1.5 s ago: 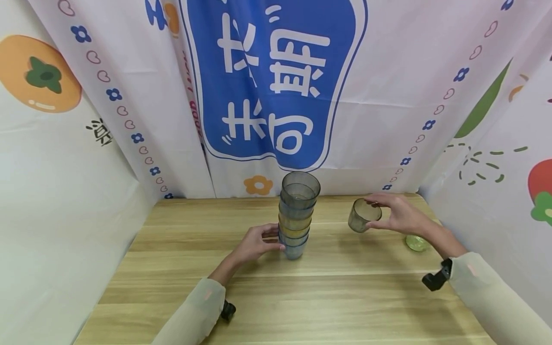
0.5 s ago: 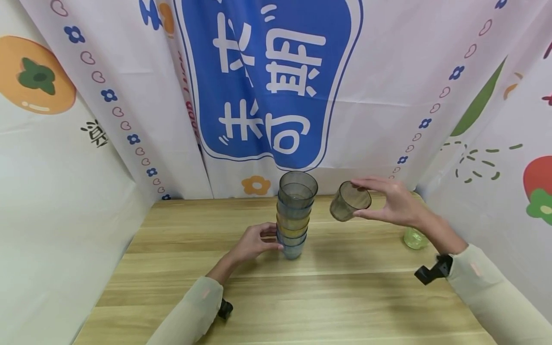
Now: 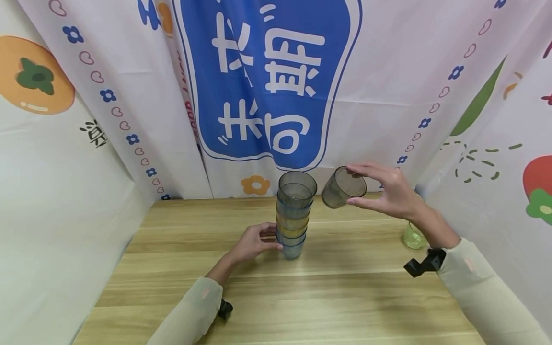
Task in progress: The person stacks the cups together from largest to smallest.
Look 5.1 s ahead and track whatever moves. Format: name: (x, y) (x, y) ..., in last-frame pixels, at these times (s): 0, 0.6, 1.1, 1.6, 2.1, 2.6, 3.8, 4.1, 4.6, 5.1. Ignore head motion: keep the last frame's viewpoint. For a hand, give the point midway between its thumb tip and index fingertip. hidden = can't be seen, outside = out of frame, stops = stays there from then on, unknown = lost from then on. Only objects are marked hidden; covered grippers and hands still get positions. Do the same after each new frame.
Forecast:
smoky gray translucent cup: (343, 187) (338, 168) (321, 165) (305, 177) (300, 185) stops
right hand: (340, 185) (334, 165) (317, 163) (299, 177) (292, 184) (292, 187) (312, 189) (325, 195) (346, 201) (364, 206)

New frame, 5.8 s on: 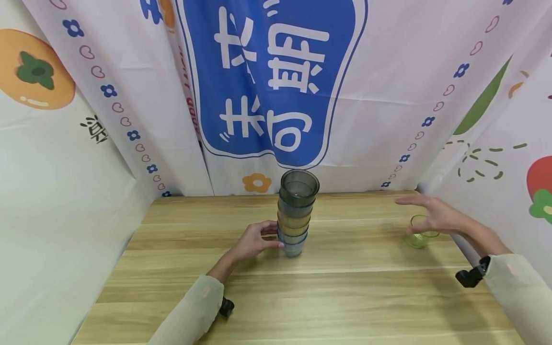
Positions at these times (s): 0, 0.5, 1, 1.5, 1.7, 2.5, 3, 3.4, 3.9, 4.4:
light green translucent cup: (422, 231) (422, 231) (422, 231) (422, 231) (422, 232) (420, 230) (419, 227) (416, 223) (412, 218) (403, 211)
right hand: (391, 217) (403, 222) (405, 225) (409, 226) (409, 227) (407, 224) (405, 220) (402, 217) (398, 212) (391, 204)

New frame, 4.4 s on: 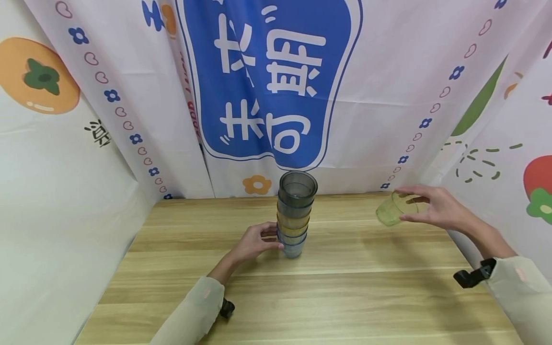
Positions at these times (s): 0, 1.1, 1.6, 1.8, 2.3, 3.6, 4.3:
light green translucent cup: (396, 209) (376, 190) (365, 181) (358, 178) (340, 168) (304, 177) (299, 182)
right hand: (389, 204) (375, 187) (368, 179) (361, 174) (341, 165) (296, 175) (293, 178)

